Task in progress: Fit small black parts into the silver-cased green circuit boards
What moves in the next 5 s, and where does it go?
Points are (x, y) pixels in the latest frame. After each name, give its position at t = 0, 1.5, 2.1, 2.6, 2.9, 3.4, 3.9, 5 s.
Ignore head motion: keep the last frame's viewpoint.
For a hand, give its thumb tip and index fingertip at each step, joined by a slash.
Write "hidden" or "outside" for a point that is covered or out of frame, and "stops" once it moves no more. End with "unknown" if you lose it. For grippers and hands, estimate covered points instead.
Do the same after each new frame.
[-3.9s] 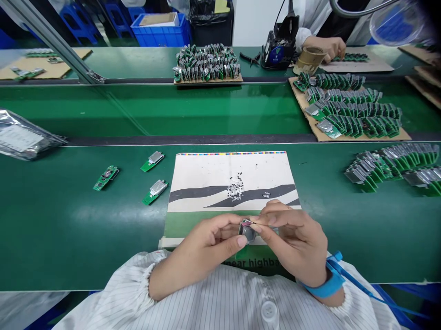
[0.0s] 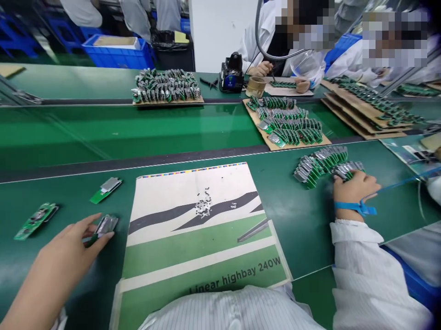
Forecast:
silver-cased green circuit board: (103, 228) (181, 247) (205, 259) (198, 267) (196, 263) stops
small black part with wire leads: hidden hidden (232, 227) (218, 243) (217, 242) (218, 242) (217, 242) hidden
left hand: (107, 227)/(101, 219) (189, 251)/(192, 244) (216, 260)/(223, 249) (222, 271)/(222, 266) (221, 268)/(221, 268) (221, 269)/(226, 260) (220, 271)/(232, 251) (218, 270)/(224, 258)
right hand: (334, 172)/(345, 171) (241, 202)/(236, 206) (244, 228)/(229, 233) (232, 249)/(226, 252) (232, 250)/(223, 253) (234, 256)/(221, 256) (233, 256)/(220, 264) (223, 250)/(232, 234)

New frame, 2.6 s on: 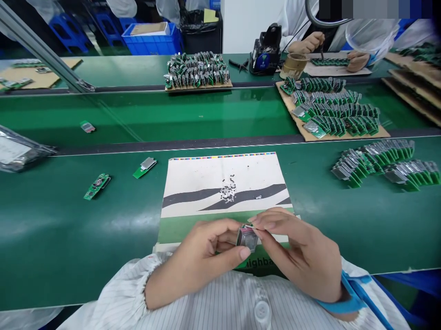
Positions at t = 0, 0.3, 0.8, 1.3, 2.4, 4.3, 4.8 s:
silver-cased green circuit board: (247, 239) (246, 238) (245, 237) (244, 237) (243, 237) (366, 184) (397, 177)
silver-cased green circuit board: (87, 126) (87, 126) (87, 126) (87, 126) (87, 126) (184, 115) (181, 134)
left hand: (251, 251)/(250, 248) (250, 248)/(249, 249) (249, 249)/(253, 242) (248, 251)/(261, 234) (245, 250)/(251, 241) (187, 108)/(187, 121) (188, 136)/(180, 129)
right hand: (262, 233)/(261, 234) (262, 234)/(256, 234) (263, 240)/(254, 237) (262, 240)/(252, 244) (253, 233)/(263, 219) (362, 184)/(360, 185) (384, 177)/(395, 175)

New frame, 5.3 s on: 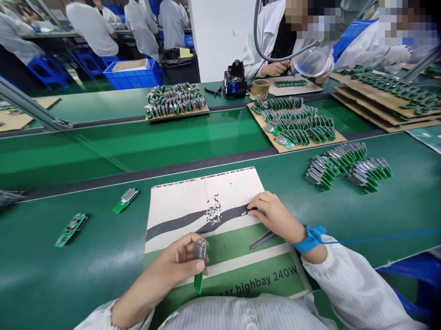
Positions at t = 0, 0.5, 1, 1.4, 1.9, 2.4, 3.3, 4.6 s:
silver-cased green circuit board: (200, 259) (195, 269) (201, 268) (207, 278) (197, 280) (200, 273) (195, 270) (200, 273)
small black part with wire leads: hidden (250, 207) (249, 215) (237, 244) (230, 249) (232, 249) hidden hidden
left hand: (206, 262)/(206, 250) (205, 266)/(205, 254) (215, 259)/(216, 247) (234, 276)/(240, 257) (237, 280)/(238, 267) (236, 282)/(242, 253) (233, 282)/(240, 253) (233, 287)/(236, 271)
right hand: (249, 211)/(247, 212) (253, 204)/(253, 210) (255, 215)/(253, 216) (248, 247)/(251, 253) (244, 256)/(240, 261) (248, 268)/(233, 276) (242, 258)/(249, 271) (242, 262)/(254, 263)

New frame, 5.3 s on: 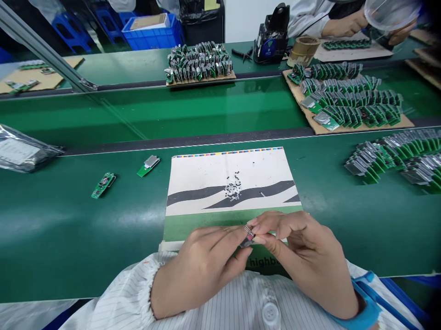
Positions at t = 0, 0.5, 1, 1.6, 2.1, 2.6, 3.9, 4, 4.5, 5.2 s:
silver-cased green circuit board: (248, 237) (248, 236) (249, 236) (276, 214) (406, 188) (420, 176) hidden hidden hidden hidden
silver-cased green circuit board: (149, 165) (149, 165) (149, 165) (149, 165) hidden hidden (238, 234) (242, 235) (258, 259) (255, 253)
small black part with wire leads: hidden hidden hidden hidden hidden hidden (271, 198) (271, 203) (258, 228) (260, 231)
left hand: (247, 250)/(256, 236) (248, 248)/(259, 234) (247, 245)/(261, 233) (201, 182)/(199, 168) unknown
right hand: (262, 237)/(279, 247) (263, 232)/(277, 242) (263, 240)/(275, 237) (285, 209)/(277, 203) (395, 188)/(403, 183) (388, 172)/(405, 173) (271, 201)/(266, 192) (273, 207)/(268, 198) (266, 229)/(268, 232) (276, 236)/(284, 236)

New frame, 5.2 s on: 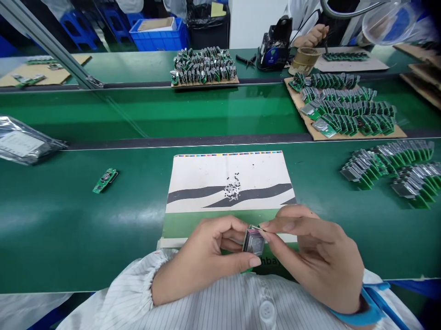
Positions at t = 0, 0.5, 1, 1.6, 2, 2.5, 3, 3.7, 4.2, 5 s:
silver-cased green circuit board: (254, 242) (253, 241) (253, 240) (252, 240) (250, 237) (251, 240) (249, 241) (270, 215) (408, 193) hidden
silver-cased green circuit board: (105, 181) (105, 181) (105, 181) (105, 181) (105, 181) (105, 181) (105, 181) (105, 181) (152, 193) (221, 211)
left hand: (263, 263)/(252, 243) (261, 270)/(255, 243) (261, 268)/(257, 243) (261, 262)/(255, 244) (259, 258)/(256, 242) (259, 261)/(259, 244) (251, 255)/(254, 245) (178, 184)/(173, 172) unknown
right hand: (273, 233)/(280, 230) (273, 235)/(276, 232) (275, 233)/(262, 239) (273, 234)/(278, 238) (268, 236)/(277, 227) (267, 235)/(278, 224) (260, 233)/(272, 226) (272, 212)/(265, 210) (390, 192)/(394, 186) (250, 182)/(250, 186)

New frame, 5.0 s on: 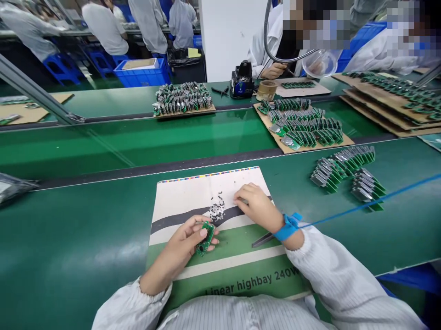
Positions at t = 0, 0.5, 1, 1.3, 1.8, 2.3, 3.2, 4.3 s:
silver-cased green circuit board: (205, 237) (204, 236) (203, 238) (202, 238) (202, 239) (201, 240) (199, 239) (207, 252)
small black part with wire leads: hidden hidden hidden hidden hidden (222, 202) (230, 201) (230, 236)
left hand: (211, 228)/(211, 223) (211, 228)/(213, 225) (212, 229)/(213, 225) (211, 226)/(213, 225) (208, 221)/(213, 225) (208, 222)/(214, 225) (208, 222)/(212, 224) (229, 247)/(231, 245)
right hand: (235, 201)/(235, 204) (226, 204)/(225, 207) (226, 204)/(225, 207) (226, 200)/(226, 204) (223, 203)/(224, 205) (225, 203)/(223, 205) (233, 201)/(233, 199) (240, 238)/(235, 232)

